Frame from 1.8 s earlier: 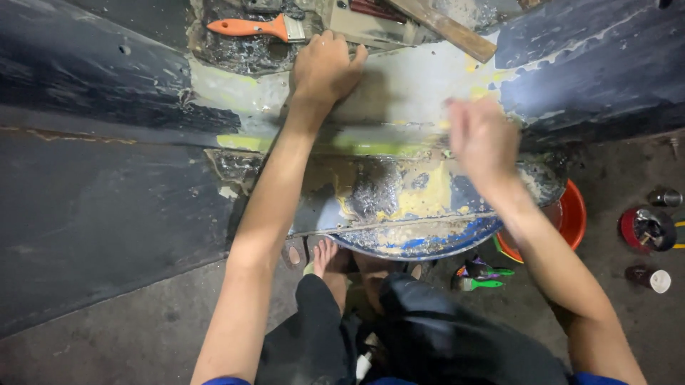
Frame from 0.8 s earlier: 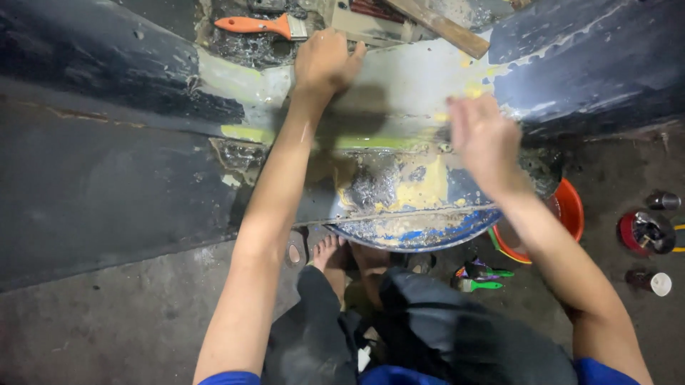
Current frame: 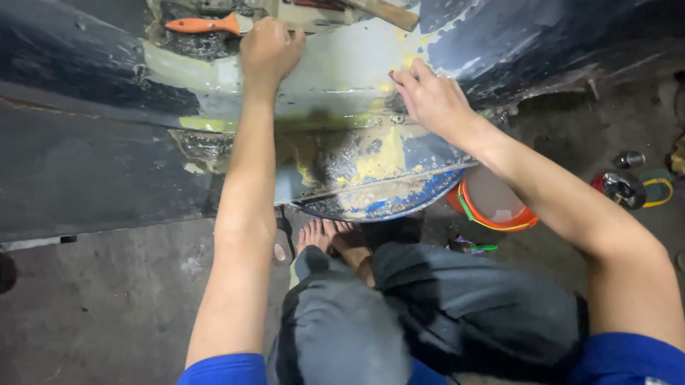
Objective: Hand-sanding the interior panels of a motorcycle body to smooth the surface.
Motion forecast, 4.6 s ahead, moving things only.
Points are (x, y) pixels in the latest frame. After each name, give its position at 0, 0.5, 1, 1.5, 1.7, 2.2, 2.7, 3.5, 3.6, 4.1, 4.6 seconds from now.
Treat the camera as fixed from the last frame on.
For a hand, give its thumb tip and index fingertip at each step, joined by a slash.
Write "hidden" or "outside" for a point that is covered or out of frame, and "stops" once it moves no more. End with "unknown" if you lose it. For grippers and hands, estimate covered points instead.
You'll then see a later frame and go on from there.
dark red sanding stick: (393, 75) (396, 74) (396, 76) (397, 82) (400, 82) (381, 82) (391, 85) (350, 86) (349, 85) stops
left hand: (299, 33)/(282, 42) (297, 32)/(282, 43) (296, 32)/(280, 49) (293, 29)/(278, 46) (295, 29)/(279, 44) (272, 25)/(260, 28) (293, 42)/(280, 49) (300, 52)/(285, 61) (302, 50)/(285, 58) (301, 45)/(286, 55) (299, 41)/(283, 54)
right hand: (402, 85)/(397, 71) (404, 82)/(399, 71) (404, 84)/(401, 73) (407, 90)/(403, 79) (409, 89)/(406, 81) (390, 99)/(383, 82) (400, 99)/(400, 94) (351, 85)/(353, 87) (350, 84)/(355, 87) (353, 83)/(355, 83) (351, 79)/(354, 78)

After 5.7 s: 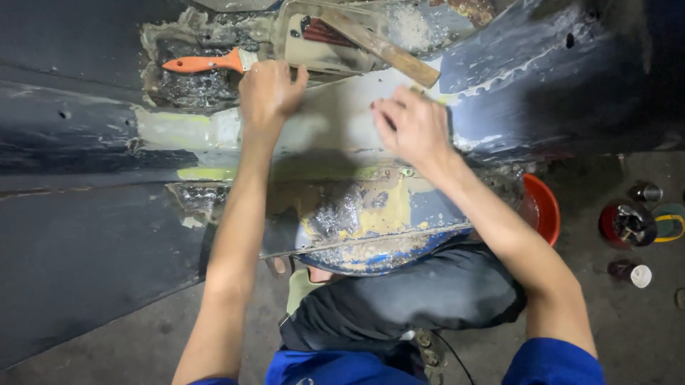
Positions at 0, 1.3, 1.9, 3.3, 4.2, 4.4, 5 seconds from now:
dark red sanding stick: (376, 107) (364, 144) (340, 171) (344, 164) (393, 104) (380, 114) (375, 122)
left hand: (300, 71)/(283, 87) (303, 72)/(286, 88) (305, 72)/(289, 83) (303, 68)/(289, 78) (312, 78)/(297, 93) (314, 76)/(298, 91) (310, 73)/(298, 85)
right hand: (380, 105)/(379, 108) (368, 138)/(381, 156) (352, 177)/(339, 165) (356, 172)/(354, 168) (394, 113)/(391, 116) (388, 119)/(383, 122) (382, 128)/(380, 129)

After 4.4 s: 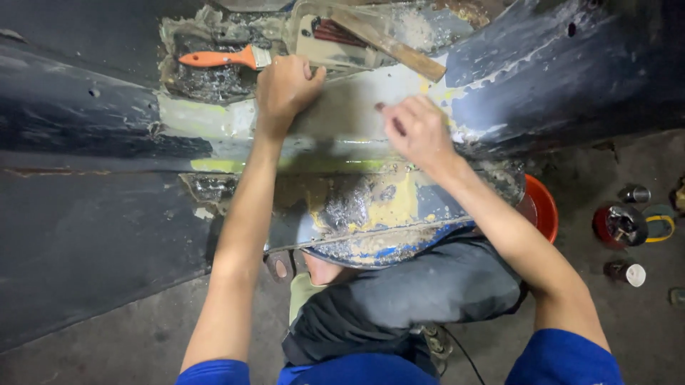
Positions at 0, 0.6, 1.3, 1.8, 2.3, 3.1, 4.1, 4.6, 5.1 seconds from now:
dark red sanding stick: (381, 108) (377, 116) (392, 83) (367, 114) (371, 104) (355, 124) (395, 116) (423, 112) (404, 123)
left hand: (318, 73)/(303, 88) (315, 71)/(303, 82) (311, 74)/(310, 72) (319, 73)/(311, 80) (338, 89)/(325, 87) (339, 93)/(333, 87) stops
right hand: (389, 113)/(384, 115) (383, 121)/(381, 122) (395, 87)/(400, 92) (371, 114)/(382, 121) (377, 110)/(379, 109) (368, 123)/(368, 131) (400, 120)/(398, 118) (430, 118)/(430, 110) (409, 126)/(415, 141)

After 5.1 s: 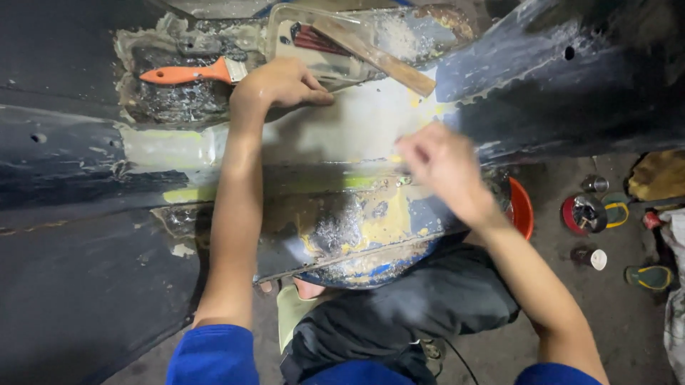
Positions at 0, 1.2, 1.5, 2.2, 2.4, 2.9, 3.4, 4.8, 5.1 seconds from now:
dark red sanding stick: (400, 141) (412, 144) (433, 150) (438, 139) (439, 111) (438, 141) (439, 131) (435, 124) (429, 128)
right hand: (406, 145)/(411, 159) (418, 153)/(416, 145) (440, 155)/(440, 158) (440, 144)/(450, 147) (441, 114)/(448, 116) (447, 140)/(455, 148) (445, 132)/(451, 139) (437, 130)/(443, 130) (439, 131)/(436, 132)

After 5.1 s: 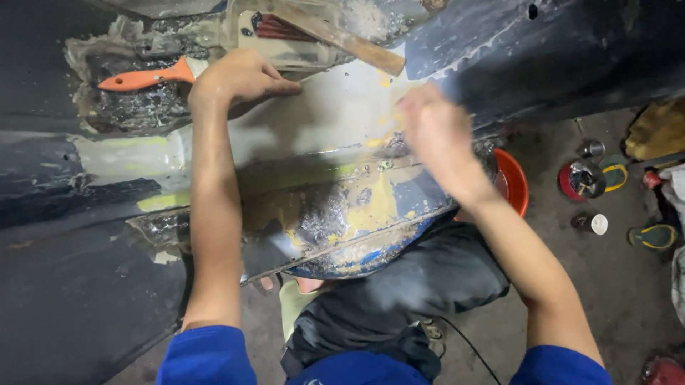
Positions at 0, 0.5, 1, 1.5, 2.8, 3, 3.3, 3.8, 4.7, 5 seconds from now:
dark red sanding stick: (400, 104) (374, 119) (383, 101) (380, 105) (381, 108) (381, 107) (381, 106) (380, 106) (278, 71) (286, 38)
wooden-handled wire brush: (339, 38) (339, 38) (339, 38) (339, 38) (339, 38) (339, 38) (339, 38) (328, 49) (317, 7) outside
clear plastic tub: (281, 35) (281, 35) (278, 41) (276, 40) (269, 51) stops
left hand: (296, 89)/(276, 86) (295, 91)/(283, 82) (268, 65)/(257, 74) (272, 76)/(268, 61) (231, 15)/(244, 9) (234, 9)/outside (242, 48)/(245, 40) (272, 56)/(253, 27) (249, 41)/(243, 23) (248, 40)/(235, 8)
right hand: (411, 106)/(408, 107) (380, 131)/(378, 122) (390, 107)/(387, 104) (384, 114)/(385, 109) (387, 115)/(387, 111) (387, 113)/(387, 110) (387, 113)/(388, 108) (386, 113)/(387, 108) (295, 77)/(279, 69) (290, 49)/(293, 28)

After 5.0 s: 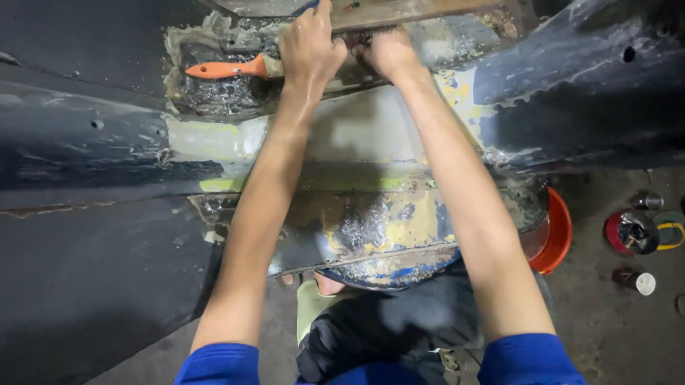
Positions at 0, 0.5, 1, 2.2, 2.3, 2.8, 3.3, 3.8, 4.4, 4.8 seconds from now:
dark red sanding stick: (361, 41) (361, 46) (351, 72) (507, 95) (467, 109) (493, 117) (490, 121) (491, 119) (483, 131) (480, 136)
wooden-handled wire brush: (401, 9) (382, 12) (402, 20) (436, 64) stops
left hand: (330, 39)/(325, 6) (329, 43)/(326, 17) (326, 46)/(333, 20) (350, 86)/(345, 39) (349, 83)/(350, 40) (365, 81)/(362, 50) (415, 90)/(407, 56) (441, 174)/(448, 91) (436, 184)/(437, 91) (437, 179)/(443, 94)
right hand: (362, 52)/(370, 32) (357, 57)/(356, 56) (356, 78)/(351, 75) (507, 116)/(507, 116) (468, 125)/(470, 141) (497, 142)/(501, 115) (492, 140)/(492, 143) (493, 140)/(494, 141) (486, 149)/(486, 155) (484, 154)/(484, 157)

